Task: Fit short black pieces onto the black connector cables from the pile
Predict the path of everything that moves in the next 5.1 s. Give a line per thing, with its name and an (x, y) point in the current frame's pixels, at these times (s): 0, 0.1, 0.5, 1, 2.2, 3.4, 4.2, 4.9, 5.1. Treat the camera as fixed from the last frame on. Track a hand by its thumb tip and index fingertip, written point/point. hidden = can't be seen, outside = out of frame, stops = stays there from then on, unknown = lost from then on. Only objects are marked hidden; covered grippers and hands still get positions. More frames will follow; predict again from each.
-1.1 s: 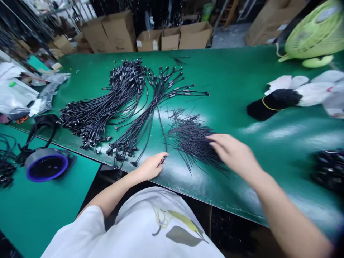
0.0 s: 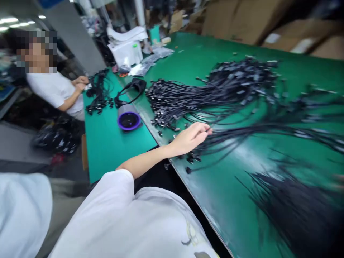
black connector cable: (215, 132) (229, 171) (240, 161) (241, 145) (257, 192) (270, 225) (278, 237) (272, 219) (238, 196)
left hand: (214, 138)/(212, 140) (232, 155)/(231, 157) (223, 148)/(227, 159) (221, 129)/(232, 131) (253, 201)/(250, 202) (275, 241)/(252, 230) (277, 240)/(257, 234) (254, 212)/(235, 211) (232, 194)/(221, 194)

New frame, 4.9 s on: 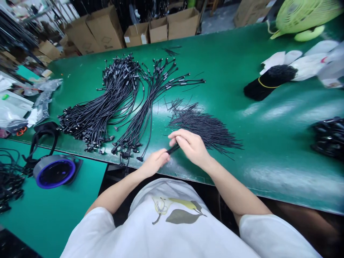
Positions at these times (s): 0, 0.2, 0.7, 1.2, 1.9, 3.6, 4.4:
black connector cable: (173, 149) (163, 151) (159, 161) (158, 136) (165, 136) hidden (162, 134)
short black twist tie: hidden hidden hidden (190, 120) (164, 141) hidden hidden
left hand: (170, 152)/(168, 160) (161, 152)/(159, 157) (157, 161)/(157, 166) (159, 141)/(160, 145) (163, 138)/(169, 137) unknown
right hand: (176, 139)/(170, 144) (168, 151)/(164, 151) (161, 162)/(164, 163) (188, 118)/(189, 118) (167, 143)/(166, 146) unknown

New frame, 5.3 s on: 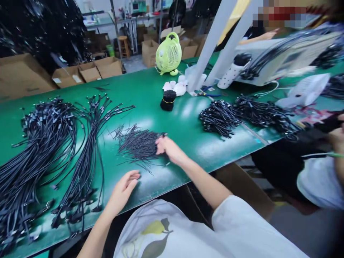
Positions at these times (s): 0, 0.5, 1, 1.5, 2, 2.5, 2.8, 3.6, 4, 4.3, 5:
black connector cable: hidden hidden (67, 155) (44, 166) (88, 190) (72, 171) (91, 211) (96, 189) (95, 198) (96, 195) (108, 198)
left hand: (136, 179)/(138, 173) (109, 188)/(113, 181) (57, 179)/(60, 179) outside (53, 200)/(67, 190) (9, 216)/(16, 203) (80, 200)/(91, 193) (84, 192)/(101, 193) (90, 202)/(105, 210) (85, 197)/(99, 207) (106, 199)/(116, 212)

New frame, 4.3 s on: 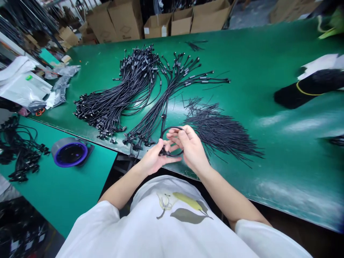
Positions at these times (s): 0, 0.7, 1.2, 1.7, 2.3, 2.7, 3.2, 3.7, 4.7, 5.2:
black connector cable: (171, 141) (178, 149) (183, 156) (179, 152) (181, 155) (186, 155) (193, 167) (193, 152) (191, 142) (185, 156)
left hand: (163, 138)/(167, 151) (175, 149)/(173, 164) (186, 161)/(187, 163) (181, 149)/(187, 157) (187, 151)/(186, 159) (189, 152)/(183, 161) (195, 171)/(189, 173) (189, 156)/(187, 161) (189, 147)/(192, 143) (190, 158)/(183, 161)
right hand: (179, 129)/(175, 132) (179, 132)/(180, 132) (180, 127)/(174, 133) (180, 124)/(175, 130) (184, 125)/(180, 132) (189, 157)/(182, 150) (200, 170)/(200, 173) (221, 156)/(219, 149) (193, 151)/(191, 153) (190, 160)/(191, 163)

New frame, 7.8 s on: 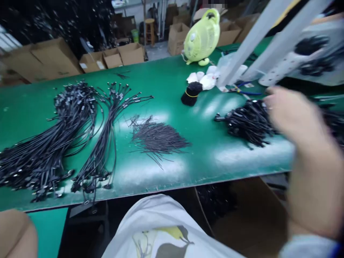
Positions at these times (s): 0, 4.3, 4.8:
black connector cable: hidden (93, 128) (96, 118)

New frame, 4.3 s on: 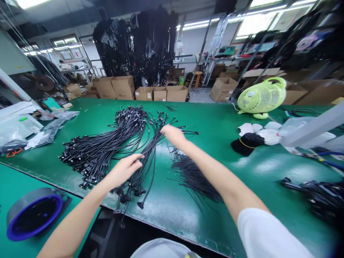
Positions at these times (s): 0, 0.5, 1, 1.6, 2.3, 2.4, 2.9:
black connector cable: (153, 142) (165, 136) (162, 183) (148, 156) (165, 180) (168, 181) (167, 189)
left hand: (140, 163)/(142, 159) (127, 147)/(129, 149) (155, 197)/(163, 198) (116, 158)/(125, 155) (164, 185)/(165, 189) (163, 182)/(166, 187) (161, 186)/(165, 195)
right hand: (164, 131)/(162, 131) (213, 143)/(208, 149) (180, 174)/(179, 168) (196, 171)/(187, 165) (171, 178)/(171, 168) (170, 177)/(169, 166) (173, 179)/(169, 182)

